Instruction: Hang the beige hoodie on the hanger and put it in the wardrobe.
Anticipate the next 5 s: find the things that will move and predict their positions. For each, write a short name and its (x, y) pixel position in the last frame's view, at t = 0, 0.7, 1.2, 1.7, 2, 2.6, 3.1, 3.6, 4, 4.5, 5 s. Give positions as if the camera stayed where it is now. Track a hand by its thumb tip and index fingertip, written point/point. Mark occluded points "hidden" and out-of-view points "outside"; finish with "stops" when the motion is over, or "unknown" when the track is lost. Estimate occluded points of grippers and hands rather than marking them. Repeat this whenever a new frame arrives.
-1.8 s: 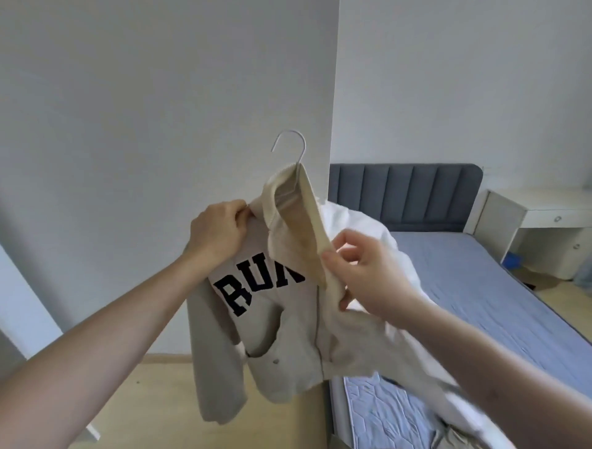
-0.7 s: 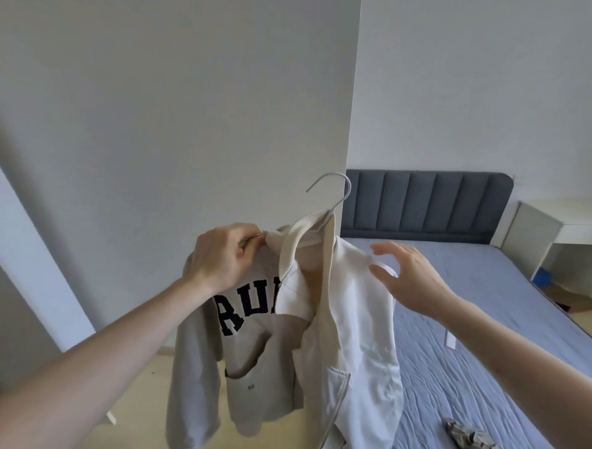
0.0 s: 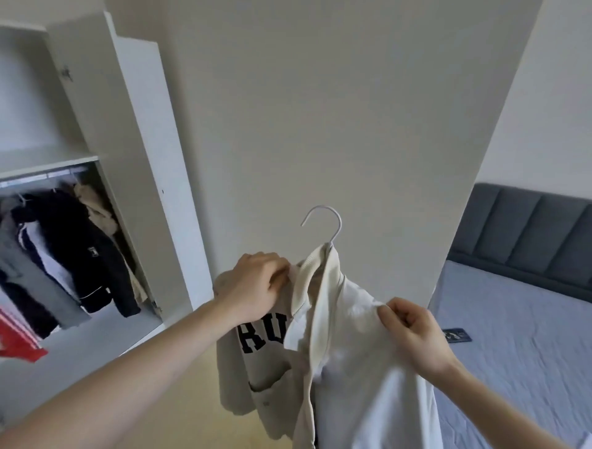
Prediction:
beige hoodie with black letters: (324, 356) (185, 329) (83, 321) (10, 309) outside outside outside outside outside outside outside
white wire hanger: (328, 248) (140, 235) (11, 222) outside outside outside outside outside outside outside outside
red jacket with white stripes: (14, 331) (14, 331) (14, 331) (14, 331) (14, 331) (14, 331) outside outside outside (10, 248) (16, 251)
left hand: (283, 269)/(290, 276) (166, 284)/(146, 290) (62, 254)/(61, 276) outside outside outside outside outside outside outside outside
right hand: (380, 310)/(395, 332) (197, 278)/(215, 290) (68, 268)/(78, 283) outside (36, 258)/(26, 257) outside outside outside outside/(1, 231) (4, 225)/(9, 229) (9, 230)/(9, 235)

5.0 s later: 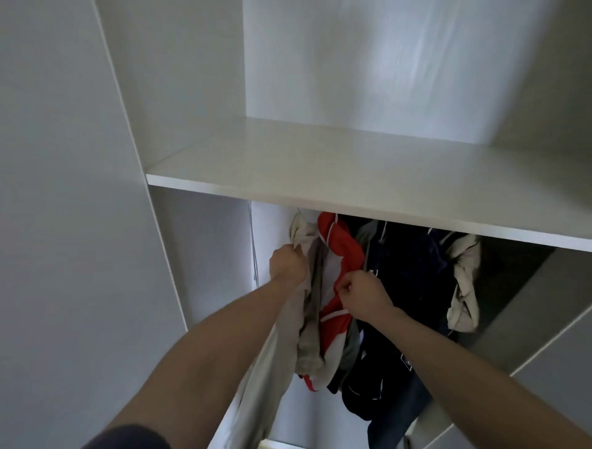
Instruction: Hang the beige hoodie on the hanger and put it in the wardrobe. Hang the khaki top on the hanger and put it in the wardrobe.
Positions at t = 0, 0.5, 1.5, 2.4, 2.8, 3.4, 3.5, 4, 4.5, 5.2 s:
beige hoodie with black letters: (291, 324) (287, 330) (281, 325) (284, 334) (270, 298) (270, 298) (270, 298) (270, 298) (270, 298) hidden
white wire hanger: (298, 212) hidden hidden hidden hidden hidden hidden hidden (251, 285) hidden
white wire hanger: (253, 250) (253, 250) (253, 250) (253, 250) (253, 250) (259, 241) (258, 241) (227, 279) outside hidden
red jacket with white stripes: (335, 287) (331, 284) (329, 291) (320, 288) (307, 291) (307, 291) (307, 291) (307, 291) (307, 291) hidden
left hand: (295, 245)/(297, 262) (300, 249)/(302, 261) (303, 231)/(304, 244) (291, 284)/(282, 274) (263, 276)/(251, 269) (261, 261)/(262, 262) (263, 264)/(264, 264) (262, 353)/(255, 372) outside unknown
right hand: (348, 291)/(343, 298) (339, 289)/(330, 292) (338, 290)/(326, 290) (323, 318)/(319, 295) (322, 336)/(323, 310) (320, 358)/(329, 336) (319, 362)/(327, 341) outside unknown

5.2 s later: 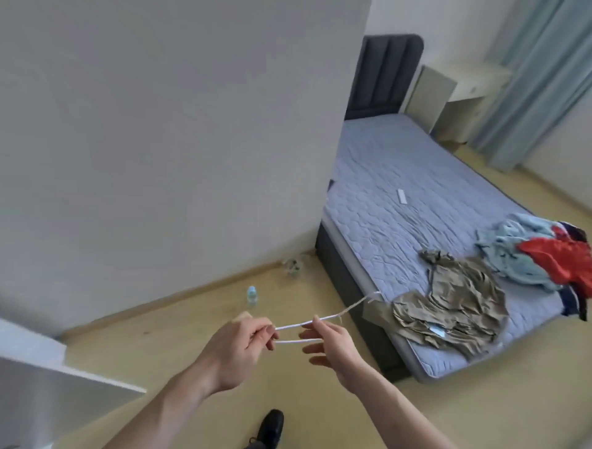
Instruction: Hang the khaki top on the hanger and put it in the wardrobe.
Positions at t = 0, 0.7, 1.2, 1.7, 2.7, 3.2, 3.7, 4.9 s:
white wire hanger: (319, 326) (522, 348) (589, 342) (550, 329) (560, 283) (564, 245) (541, 231) outside
khaki top: (449, 305) (449, 305) (449, 305) (458, 300) (475, 276) (505, 248) (449, 262) (489, 284)
left hand: (270, 327)/(273, 342) (449, 326)/(441, 329) (485, 326)/(483, 325) (457, 319)/(456, 321) (492, 245)/(506, 248) (582, 180)/outside (549, 164)/(560, 164) outside/(585, 215)
right hand: (313, 317)/(302, 330) (492, 339)/(492, 343) (574, 366)/(567, 363) (532, 353)/(528, 349) (553, 310)/(552, 306) (527, 262)/(535, 267) (530, 251)/(536, 245) (583, 208)/outside

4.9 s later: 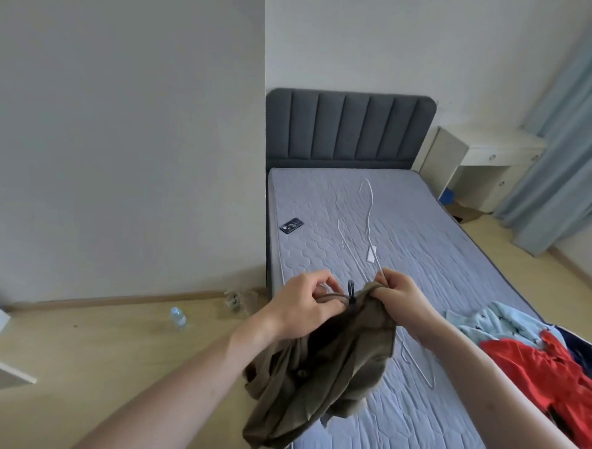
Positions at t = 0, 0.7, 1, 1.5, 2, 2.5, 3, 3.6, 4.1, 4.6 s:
white wire hanger: (375, 268) (354, 271) (361, 305) (353, 308) (406, 226) (366, 180) (379, 191) (327, 251) (307, 281) (312, 279)
khaki top: (319, 366) (325, 369) (321, 350) (303, 321) (296, 336) (324, 328) (332, 324) (213, 337) (206, 326) (234, 326)
left hand: (347, 302)/(340, 296) (311, 279)/(307, 298) (312, 253)/(313, 272) (296, 236)/(301, 248) (233, 289)/(238, 302) (288, 349)/(285, 329) (266, 253)/(260, 264) (229, 236)/(228, 240) (207, 225)/(201, 234) (225, 218)/(216, 225)
right hand: (370, 290)/(387, 292) (347, 299)/(368, 296) (365, 344)/(373, 338) (321, 326)/(341, 326) (368, 256)/(379, 268) (338, 223)/(366, 227) (368, 245)/(399, 247) (360, 257)/(348, 264) (338, 268)/(330, 279) (342, 272)/(332, 282)

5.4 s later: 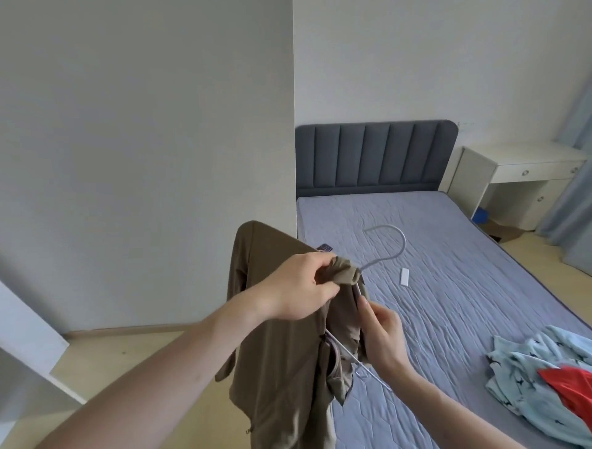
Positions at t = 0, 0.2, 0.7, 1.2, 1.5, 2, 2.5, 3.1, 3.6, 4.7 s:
white wire hanger: (347, 310) (347, 302) (355, 259) (364, 244) (320, 240) (308, 251) (314, 238) (323, 232) (307, 223) outside
khaki top: (291, 338) (293, 334) (296, 313) (286, 314) (282, 322) (300, 315) (314, 304) (316, 320) (316, 290) (23, 392)
left hand: (341, 283)/(346, 278) (316, 264)/(323, 250) (309, 223)/(299, 231) (310, 200)/(305, 205) (266, 207)/(263, 211) (262, 233)/(255, 242) (274, 243)/(271, 259) (285, 240)/(288, 250) (268, 233)/(272, 242) outside
right hand: (360, 297)/(373, 329) (363, 291)/(379, 325) (384, 325)/(385, 326) (339, 335)/(339, 342) (390, 297)/(388, 298) (418, 237)/(411, 237) (354, 194)/(345, 192) (326, 311)/(321, 302) (376, 236)/(377, 223) (88, 308)/(110, 318)

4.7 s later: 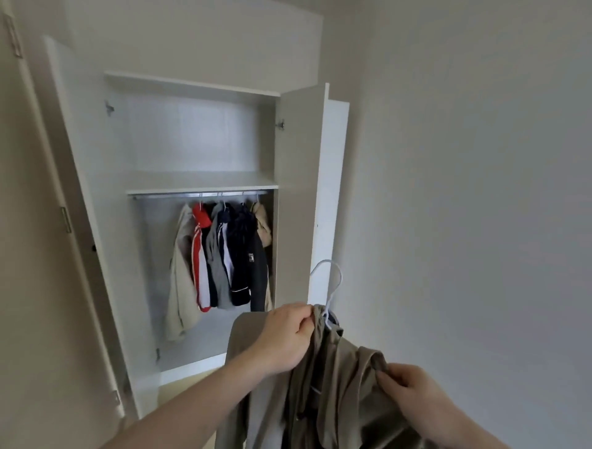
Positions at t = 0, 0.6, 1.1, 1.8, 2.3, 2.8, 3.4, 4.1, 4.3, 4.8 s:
beige hoodie with black letters: (182, 278) (182, 278) (182, 278) (182, 278) (182, 278) (177, 237) (185, 244) (188, 243) (188, 243) (187, 234)
white wire hanger: (327, 319) (233, 236) (196, 225) (161, 221) (157, 219) (155, 220) (163, 210) hidden hidden hidden
khaki top: (314, 389) (225, 288) (202, 265) (172, 255) (159, 255) (162, 251) (166, 249) (173, 247) (173, 248) (174, 241)
red jacket with white stripes: (200, 255) (200, 255) (200, 255) (200, 255) (200, 255) (192, 216) (196, 225) stops
left hand: (309, 315)/(312, 327) (221, 270)/(220, 266) (206, 240)/(209, 248) (160, 239)/(163, 241) (154, 237)/(155, 238) (151, 234)/(152, 236) (161, 224)/(162, 225) (171, 220)/(174, 220) (171, 220)/(174, 222) (174, 227)/(174, 224)
right hand: (375, 375)/(380, 396) (252, 274)/(244, 280) (204, 255)/(200, 254) (200, 241)/(196, 238) (186, 235)/(184, 229) (183, 233)/(173, 225) (186, 233)/(190, 232) (190, 232)/(188, 233) (190, 232)/(188, 233) (197, 227)/(194, 225)

